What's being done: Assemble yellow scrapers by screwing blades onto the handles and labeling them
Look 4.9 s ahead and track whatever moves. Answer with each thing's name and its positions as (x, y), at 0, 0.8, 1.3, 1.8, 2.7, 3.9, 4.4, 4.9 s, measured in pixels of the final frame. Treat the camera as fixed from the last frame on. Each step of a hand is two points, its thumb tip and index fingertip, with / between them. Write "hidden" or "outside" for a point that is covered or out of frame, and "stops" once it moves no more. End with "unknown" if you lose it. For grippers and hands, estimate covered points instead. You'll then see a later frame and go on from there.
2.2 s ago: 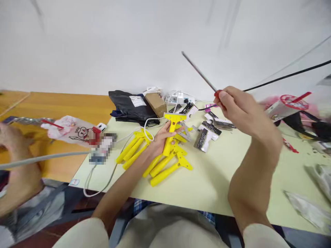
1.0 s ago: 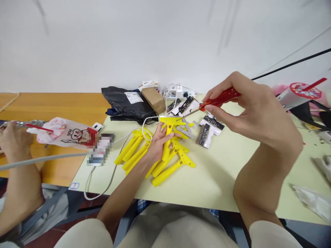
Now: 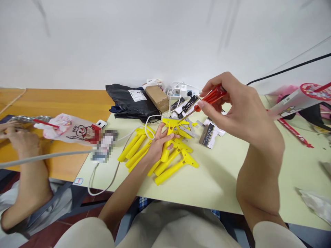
red-handled screwdriver: (202, 105) (202, 106) (202, 104) (201, 105) (199, 103) (205, 102) (222, 101) (216, 97)
yellow scraper handle: (168, 138) (168, 140) (169, 140) (168, 140) (168, 140) (169, 140) (175, 131) (173, 136)
left hand: (176, 136)/(169, 124) (176, 137)/(171, 125) (177, 138)/(173, 125) (177, 135)/(170, 120) (176, 134)/(171, 123) (177, 135)/(170, 118) (172, 141)/(183, 131) unknown
right hand: (201, 105)/(205, 95) (200, 104)/(202, 93) (197, 103)/(199, 94) (198, 101)/(201, 94) (195, 103)/(199, 91) (205, 99)/(209, 89) (220, 97)/(227, 87) (210, 89)/(219, 85)

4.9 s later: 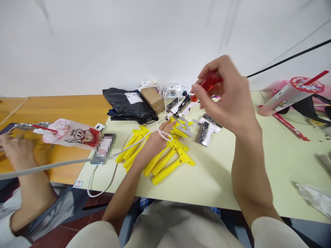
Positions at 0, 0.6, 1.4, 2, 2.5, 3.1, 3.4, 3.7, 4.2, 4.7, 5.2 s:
red-handled screwdriver: (198, 94) (187, 101) (183, 103) (183, 109) (184, 106) (186, 104) (185, 105) (186, 104) (185, 104) (183, 106) (182, 103)
yellow scraper handle: (168, 135) (166, 141) stops
right hand: (191, 87)/(200, 83) (180, 90)/(189, 85) (175, 96)/(187, 92) (180, 107)/(182, 102) (181, 103)/(180, 94) (181, 100)/(181, 91) (180, 102)/(180, 93) (181, 102)/(182, 96) (178, 102)/(181, 90) (179, 103)/(181, 91) (180, 105)/(179, 93)

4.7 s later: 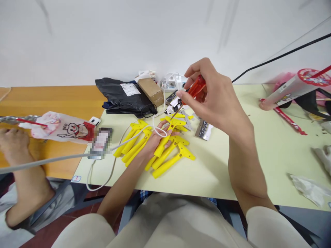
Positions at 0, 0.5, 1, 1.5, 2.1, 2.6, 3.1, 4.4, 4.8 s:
red-handled screwdriver: (187, 98) (186, 95) (192, 94) (187, 96) (227, 78) (216, 84) (198, 93) hidden (238, 107)
yellow scraper handle: (165, 137) (166, 135) (166, 135) (166, 137) (171, 123) (173, 123) (173, 123) (167, 125) (150, 148)
left hand: (174, 131)/(171, 122) (173, 130)/(171, 120) (174, 130)/(170, 121) (175, 130)/(171, 120) (177, 129)/(174, 116) (170, 129)/(177, 122) (169, 130)/(176, 122) (173, 126)/(173, 114) (162, 141)/(164, 134)
right hand: (183, 95)/(186, 81) (184, 96)/(183, 82) (188, 91)/(187, 80) (184, 99)/(183, 84) (226, 78)/(237, 59) (216, 89)/(220, 74) (195, 90)/(198, 78) unknown

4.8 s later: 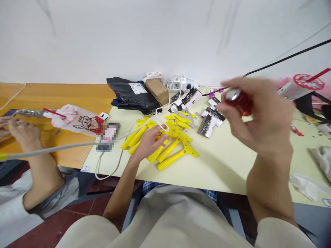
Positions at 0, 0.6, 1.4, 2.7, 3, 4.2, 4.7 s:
red-handled screwdriver: (236, 101) (200, 154) (243, 166) (236, 158) (241, 157) (250, 159) (250, 159)
yellow scraper handle: (155, 143) (152, 144) (152, 144) (152, 144) (152, 144) (162, 165) (166, 138)
left hand: (168, 135)/(169, 130) (153, 134)/(154, 131) (140, 160)/(141, 155) (136, 159)/(131, 149) (131, 151)/(130, 143) (173, 153)/(174, 145) (173, 121)/(175, 120)
right hand: (219, 109)/(221, 89) (183, 157)/(180, 154) (227, 165)/(228, 161) (238, 165)/(243, 155) (241, 166)/(250, 156) (223, 149)/(223, 142) (218, 130)/(218, 130)

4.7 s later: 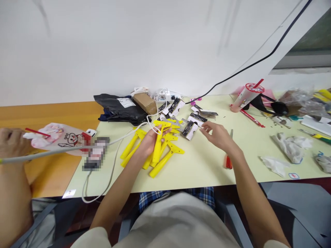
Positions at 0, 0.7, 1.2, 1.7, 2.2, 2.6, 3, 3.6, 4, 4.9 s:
yellow scraper handle: (158, 144) (157, 142) (154, 142) (156, 141) (164, 136) (162, 137) (161, 139) (161, 141) stops
yellow blade clamp plate: hidden hidden hidden (167, 122) (165, 105) (158, 117) (159, 121) (160, 123) (161, 124) (163, 124)
left hand: (163, 127)/(164, 126) (154, 128)/(155, 126) (152, 128)/(153, 124) (155, 128)/(154, 127) (165, 120)/(166, 117) (160, 122)/(161, 121) (161, 123)/(162, 124) (162, 124)/(163, 125) (164, 125)/(164, 126) (165, 127)/(165, 129)
right hand: (201, 130)/(202, 129) (172, 123)/(172, 123) (174, 119)/(170, 117) (172, 124)/(173, 123) (171, 105)/(172, 106) (164, 116)/(168, 117) (167, 123)/(175, 124) (166, 118)/(172, 118) (166, 122)/(171, 123) (167, 98)/(165, 101)

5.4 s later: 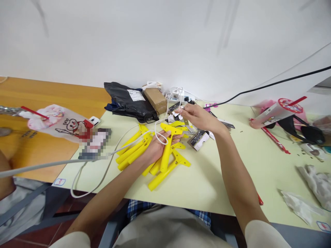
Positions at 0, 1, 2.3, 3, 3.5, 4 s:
yellow blade clamp plate: (172, 129) (177, 135) (173, 131) stops
left hand: (173, 131)/(173, 132) (178, 136)/(179, 136) (176, 134)/(176, 133) stops
right hand: (176, 110)/(186, 119) (173, 128)/(183, 132) (175, 126)/(177, 130) (175, 126)/(178, 129) (177, 127)/(181, 130) (179, 129)/(180, 132)

